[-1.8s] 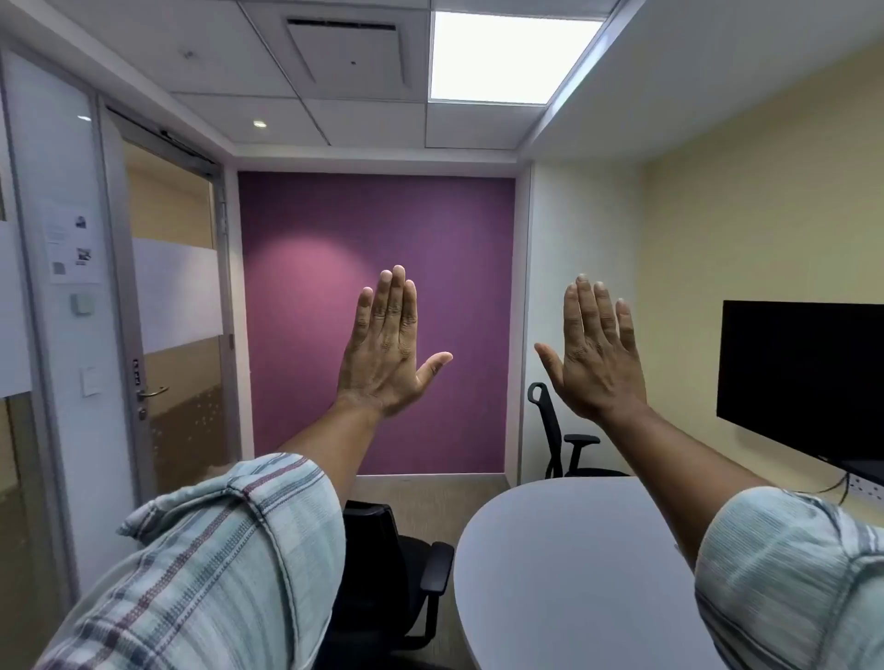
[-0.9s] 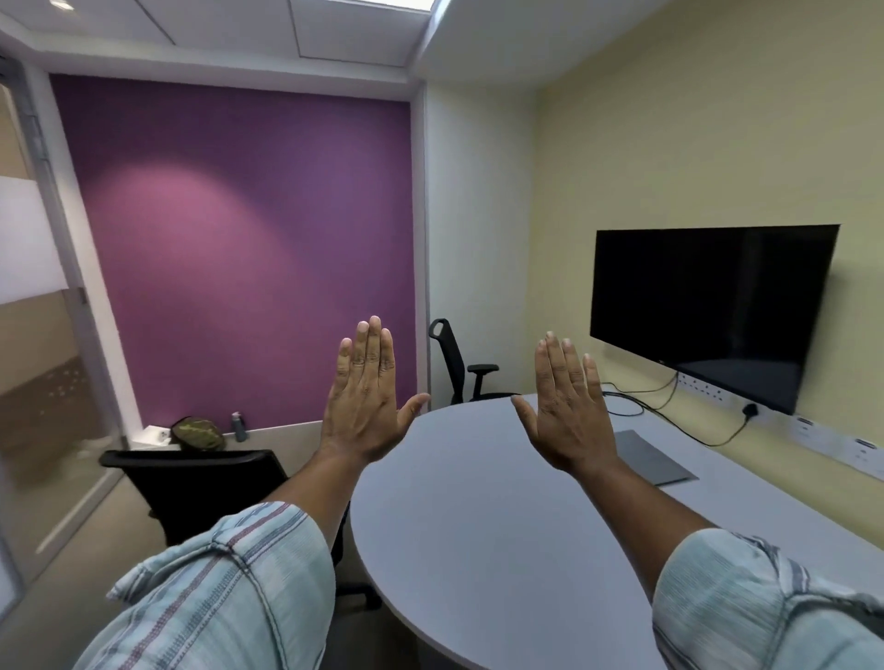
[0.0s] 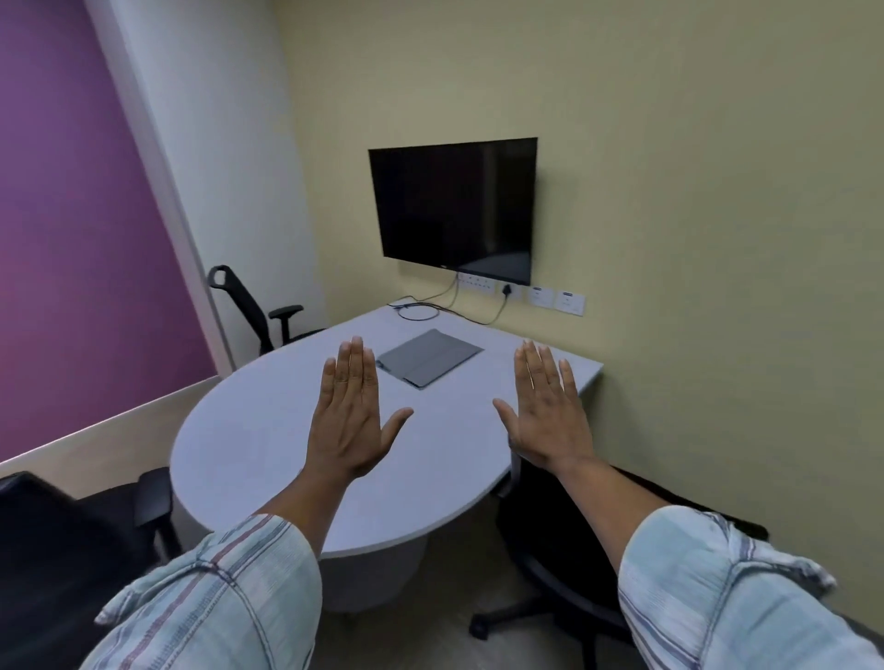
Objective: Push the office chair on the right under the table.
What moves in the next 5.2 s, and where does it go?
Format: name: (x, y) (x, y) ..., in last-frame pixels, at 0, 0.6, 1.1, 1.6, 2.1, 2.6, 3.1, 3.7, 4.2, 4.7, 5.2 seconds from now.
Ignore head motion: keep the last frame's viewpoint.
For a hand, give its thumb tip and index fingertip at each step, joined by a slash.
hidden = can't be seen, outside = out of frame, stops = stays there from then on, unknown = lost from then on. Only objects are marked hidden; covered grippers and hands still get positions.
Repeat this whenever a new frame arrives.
black office chair: (573, 546) (573, 546) (573, 546) (573, 546) (599, 546) (593, 541) (594, 526) (597, 494) (599, 477) (604, 473) (580, 470)
left hand: (406, 407)/(364, 350) (524, 484)/(498, 431) (567, 489)/(542, 437) (594, 455)/(565, 418) (602, 458)/(573, 466) (614, 463)/(579, 468) (629, 447)/(589, 462) (634, 426)/(604, 445) (650, 405)/(622, 428) (667, 393)/(650, 419) (637, 382)/(621, 405)
right hand: (501, 401)/(525, 353) (657, 509)/(700, 462) (673, 530)/(713, 490) (669, 492)/(694, 467) (681, 491)/(690, 492) (694, 472)/(693, 471) (695, 445)/(691, 449) (684, 403)/(683, 408) (673, 383)/(673, 387) (675, 364)/(665, 366) (653, 357)/(657, 360)

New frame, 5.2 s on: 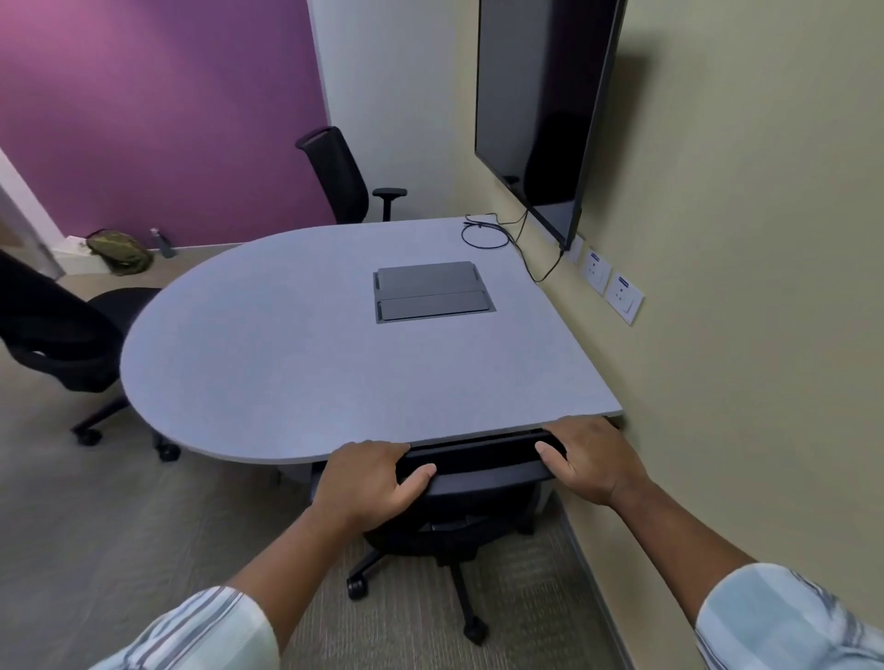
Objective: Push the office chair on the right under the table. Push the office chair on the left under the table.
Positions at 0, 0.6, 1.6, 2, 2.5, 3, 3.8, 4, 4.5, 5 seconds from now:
black office chair: (456, 508) (459, 502) (333, 481) stops
left hand: (429, 462)/(394, 477) (435, 452)/(395, 469) (361, 405)/(312, 343) (189, 373)/(117, 314) outside outside outside outside outside outside
right hand: (540, 443)/(560, 451) (544, 427)/(566, 437) (482, 367)/(510, 313) (325, 327)/(359, 269) (46, 333)/(103, 274) outside outside outside outside outside

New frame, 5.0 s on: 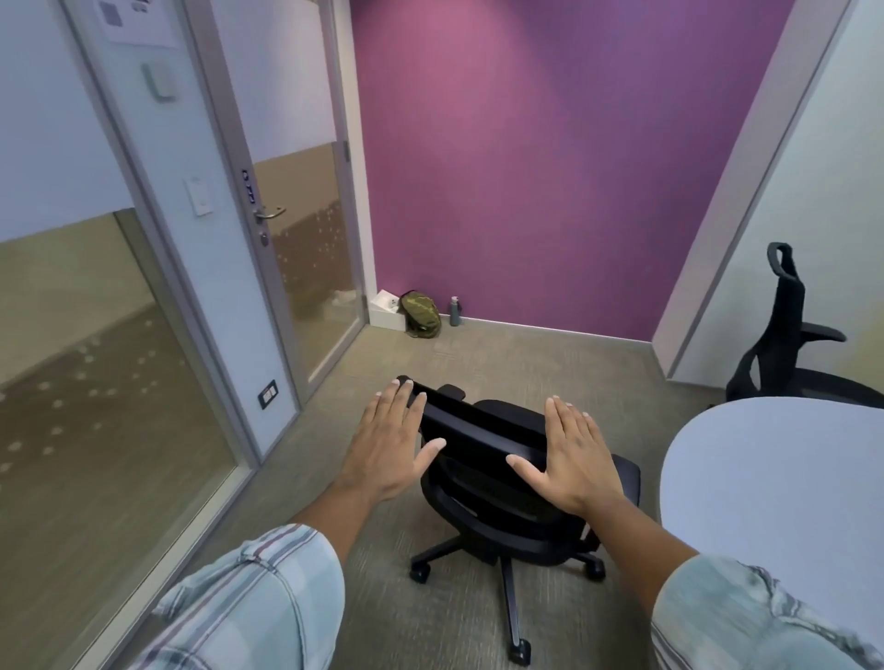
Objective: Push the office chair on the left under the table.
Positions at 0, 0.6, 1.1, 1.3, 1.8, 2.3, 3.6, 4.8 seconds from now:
black office chair: (500, 483) (501, 481) (489, 479) (487, 482) (501, 507) (533, 518) (573, 557) (568, 533)
left hand: (442, 437)/(419, 393) (456, 401)/(447, 400) (436, 393)/(430, 393) (430, 389)/(429, 388) (439, 403)/(443, 400) (486, 428)/(476, 422) (529, 443)/(538, 441) (533, 400)/(548, 404)
right hand: (513, 453)/(551, 402) (513, 431)/(545, 452) (478, 424)/(516, 455) (467, 423)/(503, 456) (471, 440)/(501, 474) (537, 464)/(567, 510) (582, 520)/(603, 582) (547, 465)/(542, 509)

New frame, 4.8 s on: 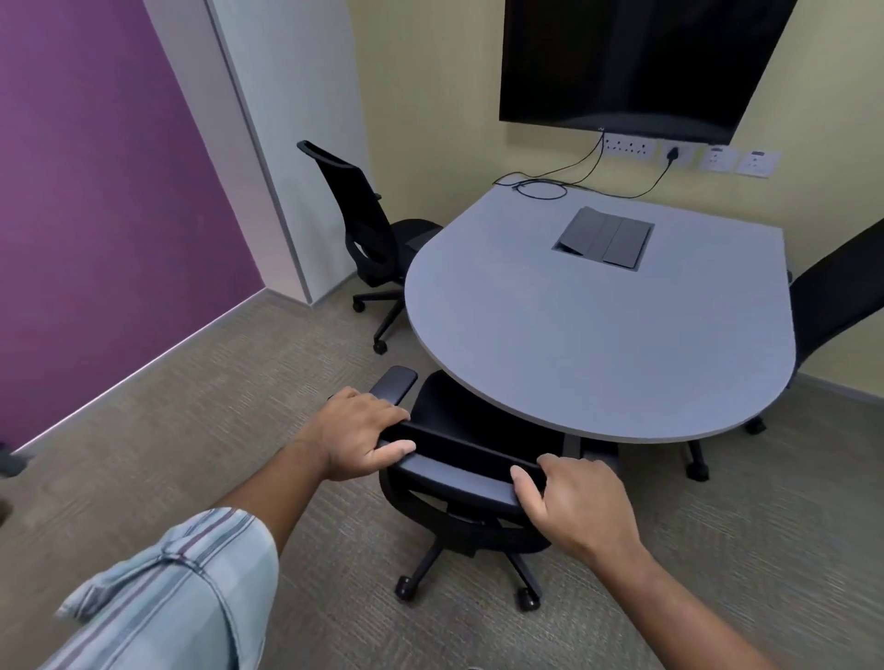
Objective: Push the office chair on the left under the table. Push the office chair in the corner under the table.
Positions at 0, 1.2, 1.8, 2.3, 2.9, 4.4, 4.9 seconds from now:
black office chair: (472, 481) (408, 465) (360, 466) (474, 486) stops
left hand: (412, 437)/(402, 421) (370, 421)/(376, 399) (357, 415)/(349, 408) (323, 387)/(340, 337) (235, 315)/(253, 271) (261, 173)/(256, 160) (277, 141)/(276, 134)
right hand: (518, 469)/(554, 501) (455, 457)/(498, 471) (426, 453)/(478, 455) (407, 422)/(471, 424) (299, 317)/(376, 295) (296, 163)/(324, 152) (303, 136)/(330, 127)

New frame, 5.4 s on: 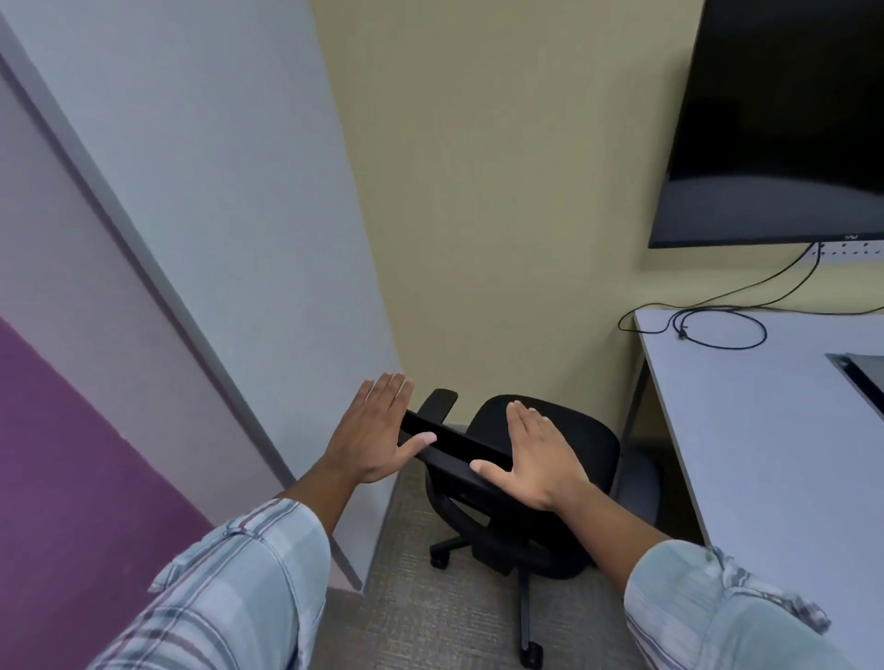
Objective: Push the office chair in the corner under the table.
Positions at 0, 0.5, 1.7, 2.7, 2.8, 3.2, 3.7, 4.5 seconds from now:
black office chair: (500, 495) (500, 491) (542, 502) (595, 474) (601, 471) (618, 466) (632, 463) (652, 463)
left hand: (430, 432)/(406, 382) (433, 433)/(429, 414) (461, 413)/(467, 407) (555, 367)/(562, 367) (562, 363)/(570, 362) (587, 340)/(601, 344) (611, 325)/(621, 333) (626, 315)/(646, 322)
right hand: (475, 460)/(512, 403) (476, 462)/(520, 420) (473, 474)/(539, 465) (546, 408)/(595, 436) (551, 400)/(599, 429) (568, 374)/(611, 404) (588, 354)/(627, 387) (605, 346)/(641, 379)

